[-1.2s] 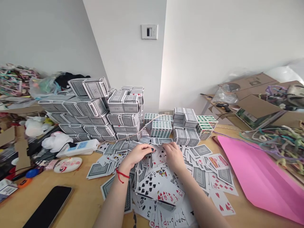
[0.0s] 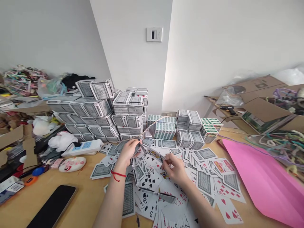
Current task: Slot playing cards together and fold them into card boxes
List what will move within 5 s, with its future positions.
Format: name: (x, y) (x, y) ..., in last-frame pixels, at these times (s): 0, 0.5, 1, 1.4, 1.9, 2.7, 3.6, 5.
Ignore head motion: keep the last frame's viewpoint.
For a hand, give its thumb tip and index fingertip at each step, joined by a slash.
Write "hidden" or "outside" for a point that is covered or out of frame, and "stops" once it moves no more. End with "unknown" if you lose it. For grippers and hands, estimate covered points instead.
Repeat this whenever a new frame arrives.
chain of interlocked folded playing cards: (136, 175) (139, 174) (141, 176) (143, 179) (145, 180) (148, 182) (149, 181) (155, 185)
black-suit face playing card: (155, 154) (152, 155) (153, 154) (153, 154) (154, 154) (160, 151) (159, 149) (161, 150)
left hand: (140, 141)/(142, 143) (142, 140)/(143, 141) (145, 140)/(148, 141) (150, 143)/(153, 142) (152, 143)/(156, 143) (157, 143)/(160, 141) (151, 140)/(153, 142) (159, 143)/(161, 144)
right hand: (164, 162)/(165, 164) (163, 164)/(160, 164) (161, 163)/(159, 164) (160, 164)/(156, 158) (161, 162)/(156, 157) (162, 157)/(171, 143) (163, 160)/(164, 149) (165, 159)/(162, 154)

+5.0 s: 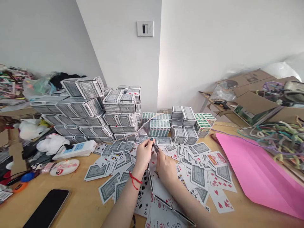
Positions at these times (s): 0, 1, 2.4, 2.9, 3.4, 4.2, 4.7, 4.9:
chain of interlocked folded playing cards: (151, 182) (132, 182) (125, 181) (135, 181) (134, 185) stops
black-suit face playing card: (156, 148) (149, 152) (153, 143) (162, 147) (161, 150) (160, 153) stops
left hand: (153, 141)/(156, 142) (145, 141)/(148, 143) (138, 141)/(141, 143) (145, 143)/(147, 147) (150, 145)/(152, 147) stops
right hand: (160, 156)/(157, 151) (155, 159)/(154, 154) (156, 148)/(158, 138) (165, 151)/(166, 148) (168, 148)/(166, 141) (167, 148)/(163, 144) stops

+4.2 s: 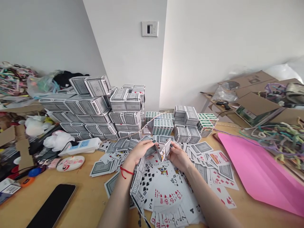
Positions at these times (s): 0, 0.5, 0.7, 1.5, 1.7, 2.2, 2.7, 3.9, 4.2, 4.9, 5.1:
chain of interlocked folded playing cards: (136, 181) (137, 181) (137, 181) (139, 181) (139, 181) (142, 179) (142, 179) (145, 181) stops
black-suit face playing card: (164, 151) (164, 151) (163, 152) (163, 152) (163, 152) (162, 148) (163, 150) (165, 148) (164, 148) (159, 152) (157, 151)
left hand: (155, 143)/(158, 145) (155, 143)/(158, 144) (154, 143)/(158, 144) (154, 143)/(157, 145) (154, 143)/(157, 145) (152, 140)/(155, 142) (155, 142)/(158, 145) (154, 141)/(155, 143) (153, 143)/(155, 144) (155, 148)/(152, 149) (153, 147)/(150, 148)
right hand: (171, 146)/(167, 143) (171, 147)/(169, 143) (170, 148)/(168, 143) (171, 148)/(169, 144) (171, 148)/(169, 145) (169, 147)/(166, 143) (170, 146)/(167, 144) (160, 153)/(168, 150) (161, 152)/(170, 153) (158, 164)/(161, 142) (166, 154)/(163, 144)

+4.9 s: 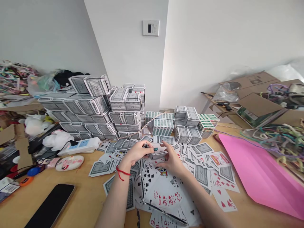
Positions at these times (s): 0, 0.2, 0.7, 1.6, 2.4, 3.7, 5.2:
chain of interlocked folded playing cards: (143, 185) (143, 184) (142, 181) (136, 178) (136, 176) (149, 176) (149, 177)
black-suit face playing card: (159, 153) (157, 151) (153, 151) (146, 151) (147, 152) (151, 155) (151, 153)
left hand: (155, 149)/(151, 150) (152, 147)/(149, 148) (149, 143)/(148, 144) (139, 142)/(142, 141) (142, 139)/(144, 139) (145, 137)/(149, 138) (147, 136)/(150, 140)
right hand: (157, 165)/(161, 142) (166, 154)/(163, 145) (171, 147)/(168, 145) (169, 149)/(166, 149) (172, 152)/(163, 150) (164, 159)/(157, 157) (161, 156)/(158, 155)

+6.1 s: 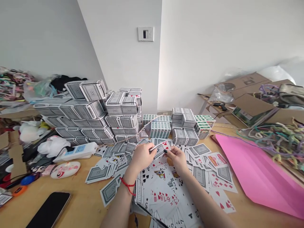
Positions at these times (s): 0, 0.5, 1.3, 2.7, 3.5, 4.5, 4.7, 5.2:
chain of interlocked folded playing cards: (139, 189) (143, 191) (146, 191) (152, 180) (150, 184) (143, 190) (140, 194) (142, 190)
red-suit number playing card: (161, 149) (159, 149) (158, 151) (157, 152) (157, 152) (164, 145) stops
gray-backed playing card: hidden hidden hidden (132, 148) (150, 138) (157, 147) (156, 148) (155, 147)
left hand: (155, 149)/(153, 156) (158, 149)/(154, 156) (158, 146)/(152, 154) (132, 151)/(130, 145) (147, 142)/(151, 136) (155, 149)/(158, 148) (153, 148)/(156, 146) (150, 145)/(153, 144)
right hand: (167, 150)/(167, 151) (166, 155)/(162, 146) (162, 157)/(159, 148) (163, 154)/(163, 156) (167, 150)/(168, 150) (169, 147)/(169, 150) (170, 147)/(170, 148) (169, 148)/(171, 148)

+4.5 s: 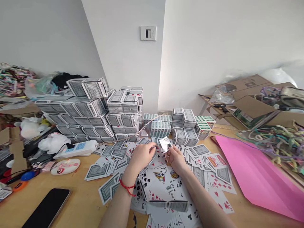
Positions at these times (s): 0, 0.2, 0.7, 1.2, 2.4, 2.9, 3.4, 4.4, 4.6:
red-suit number playing card: (164, 144) (164, 143) (164, 144) (164, 144) (160, 149) (158, 150) (157, 149) (154, 149) (154, 150)
left hand: (155, 149)/(157, 147) (153, 147)/(156, 145) (150, 145)/(153, 143) (149, 144)/(152, 143) (154, 149)/(156, 143) (151, 149)/(155, 145) (149, 149)/(155, 144) (147, 147)/(152, 144) (148, 147)/(152, 145)
right hand: (169, 146)/(168, 150) (170, 146)/(170, 148) (169, 148)/(171, 148) (169, 148)/(170, 148) (163, 152)/(164, 155) (168, 155)/(162, 149) (166, 151)/(164, 145) (168, 153)/(162, 150) (168, 153)/(162, 151)

